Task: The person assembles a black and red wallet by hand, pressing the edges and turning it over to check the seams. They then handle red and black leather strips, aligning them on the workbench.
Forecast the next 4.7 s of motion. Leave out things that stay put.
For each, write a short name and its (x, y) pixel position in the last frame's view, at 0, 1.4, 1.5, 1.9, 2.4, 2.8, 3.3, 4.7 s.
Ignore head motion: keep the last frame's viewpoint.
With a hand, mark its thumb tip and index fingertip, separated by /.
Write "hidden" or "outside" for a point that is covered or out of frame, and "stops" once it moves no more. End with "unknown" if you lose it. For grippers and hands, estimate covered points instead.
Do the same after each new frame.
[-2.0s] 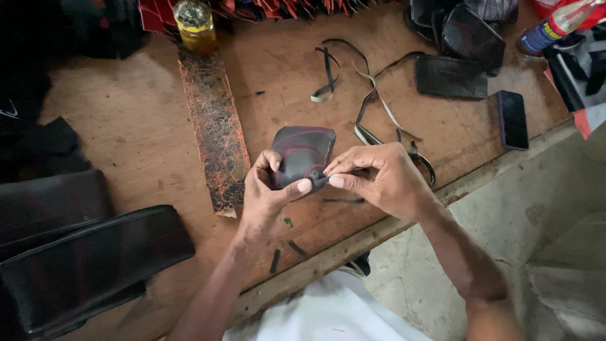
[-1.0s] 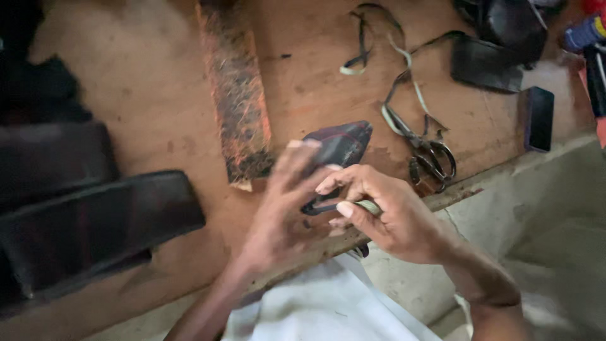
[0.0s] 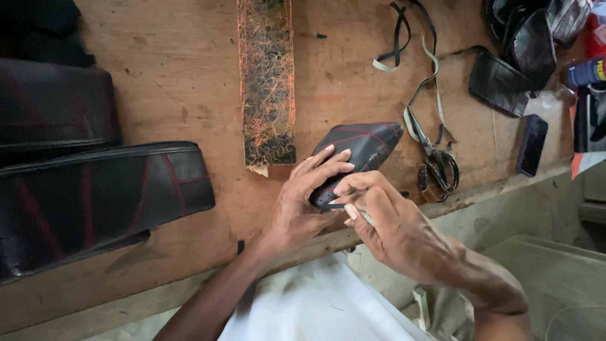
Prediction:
thin black binding strip with pale backing: (358, 210) (353, 190) (356, 193) (358, 192) (366, 182) (368, 183) (370, 183) (401, 156)
left hand: (343, 213)/(349, 166) (323, 203)/(325, 172) (325, 202)/(327, 172) (325, 206)/(328, 173) (329, 205)/(329, 161) (330, 205)/(329, 161) (332, 209)/(336, 167) (342, 184)/(337, 164)
right hand: (349, 212)/(348, 194) (349, 187)/(356, 182) (350, 191)/(359, 184) (353, 191)/(359, 185) (358, 182)/(365, 175) (361, 185)/(367, 181) (364, 187)/(370, 181) (386, 159)/(394, 147)

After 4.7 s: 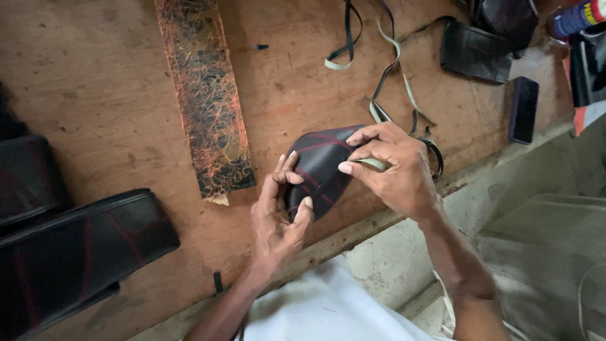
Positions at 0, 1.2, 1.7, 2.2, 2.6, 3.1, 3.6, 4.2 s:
black leather wallet with red lines and red lining: (322, 169) (332, 173) (333, 177) (333, 178) (333, 179) (326, 209) stops
thin black binding strip with pale backing: (360, 164) (380, 157) (385, 140) (384, 139) (383, 140) (378, 159) (396, 138) (369, 138)
left hand: (306, 200)/(297, 181) (328, 182)/(313, 135) (328, 184)/(313, 137) (329, 185)/(312, 137) (327, 185)/(312, 138) (343, 182)/(342, 150) (342, 179)/(339, 148) (346, 187)/(344, 149)
right hand: (345, 168)/(351, 155) (365, 162)/(368, 153) (364, 149)/(375, 138) (366, 148)/(374, 140) (365, 146)/(372, 140) (358, 163)/(370, 155) (379, 145)/(382, 132) (351, 140)/(351, 140)

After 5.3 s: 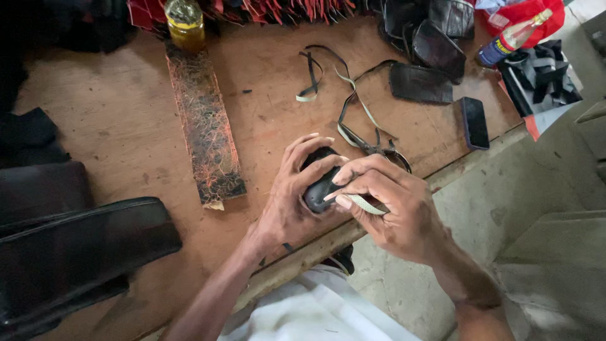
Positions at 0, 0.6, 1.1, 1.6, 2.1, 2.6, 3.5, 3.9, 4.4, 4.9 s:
black leather wallet with red lines and red lining: (322, 180) (306, 187) (312, 188) (313, 199) (306, 203) (298, 204) (302, 205) stops
thin black binding strip with pale backing: (360, 202) (335, 224) (349, 215) (358, 204) (344, 204) (334, 204) (323, 185) (317, 191) (317, 191) (308, 193)
left hand: (344, 208)/(341, 161) (312, 246)/(309, 202) (315, 236)/(313, 201) (313, 246)/(292, 188) (306, 244)/(282, 186) (302, 242)/(276, 181) (295, 233)/(267, 179) (294, 236)/(269, 182) (294, 236)/(268, 183) (296, 242)/(270, 188)
right hand: (340, 201)/(343, 189) (317, 228)/(320, 218) (333, 215)/(331, 205) (334, 213)/(338, 204) (322, 214)/(328, 205) (313, 213)/(317, 204) (322, 184)/(322, 180) (317, 186)/(319, 184) (319, 185)/(321, 183) (309, 185)/(314, 191)

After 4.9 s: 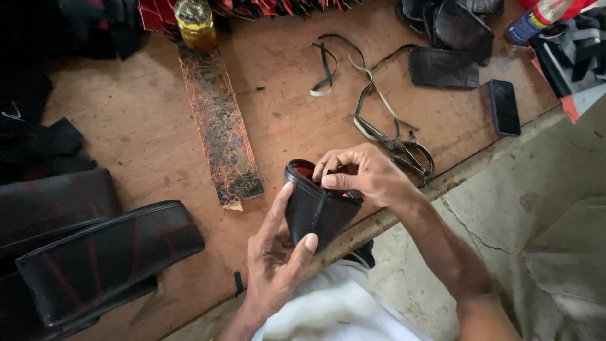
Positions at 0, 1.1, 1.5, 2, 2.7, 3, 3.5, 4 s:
black leather wallet with red lines and red lining: (318, 206) (302, 189) (317, 162) (326, 157) (328, 155) (335, 144) (310, 133) (301, 134)
thin black binding strip with pale backing: (325, 189) hidden hidden hidden hidden hidden hidden (295, 168)
large metal scissors: (402, 153) (402, 153) (402, 153) (402, 153) (402, 153) (402, 153) (395, 159) (394, 187)
left hand: (313, 239)/(286, 185) (298, 190)/(263, 134) (308, 165)/(298, 133) (330, 177)/(324, 134) (341, 168)/(330, 133) (348, 180)/(344, 136) (301, 164)/(301, 138) (296, 159)/(295, 135)
right hand: (325, 182)/(330, 187) (311, 155)/(326, 103) (348, 149)/(331, 136) (357, 136)/(340, 124) (356, 139)/(342, 131) (354, 149)/(360, 119) (405, 182)/(411, 163) (400, 175)/(387, 190)

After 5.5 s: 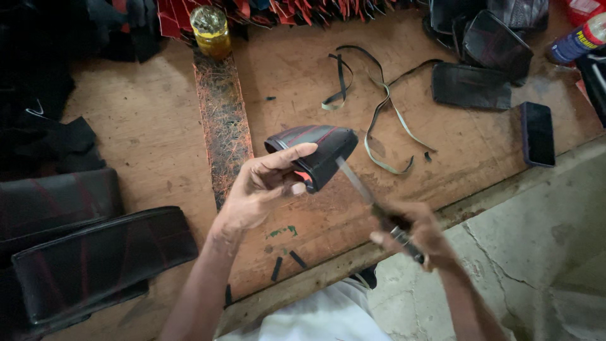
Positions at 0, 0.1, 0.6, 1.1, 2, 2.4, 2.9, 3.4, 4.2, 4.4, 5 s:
black leather wallet with red lines and red lining: (314, 153) (313, 158) (315, 157) (293, 156) (388, 174) (394, 174) (377, 201) (398, 173) (357, 152) stops
large metal scissors: (383, 216) (401, 213) (422, 171) (431, 172) stops
left hand: (306, 189)/(313, 148) (299, 195)/(321, 154) (351, 201)/(357, 196) (311, 204)/(336, 182) (303, 228)/(310, 204) (305, 239)/(313, 210) (297, 254)/(305, 231) (301, 247)/(305, 229) (303, 251)/(305, 236) (301, 257)/(306, 237) (301, 261)/(304, 242)
right hand: (375, 236)/(378, 224) (388, 229)/(404, 215) (432, 186)/(443, 158) (337, 236)/(331, 173) (365, 207)/(364, 195) (366, 198)/(365, 183) (350, 215)/(345, 197) (379, 218)/(369, 199) (378, 180)/(375, 176) (369, 180)/(364, 173) (372, 163)/(358, 132)

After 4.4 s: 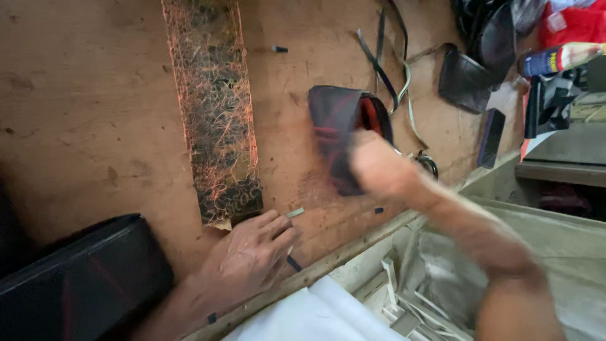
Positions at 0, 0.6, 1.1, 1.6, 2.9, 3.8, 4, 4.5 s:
black leather wallet with red lines and red lining: (345, 134) (354, 137) (352, 141) (336, 133) (380, 105) (348, 87) (352, 156) (376, 176)
left hand: (281, 264)/(291, 242) (282, 269)/(289, 248) (289, 278)/(292, 246) (286, 262)/(285, 246) (288, 254)/(300, 231) (287, 240)/(290, 207) (304, 222)/(281, 171) (376, 207)/(367, 162)
right hand: (353, 170)/(349, 161) (371, 159)/(356, 112) (343, 141)/(341, 98) (329, 156)/(310, 130) (329, 123)/(329, 106) (347, 144)/(346, 126) (346, 158)/(341, 139) (337, 173)/(324, 149)

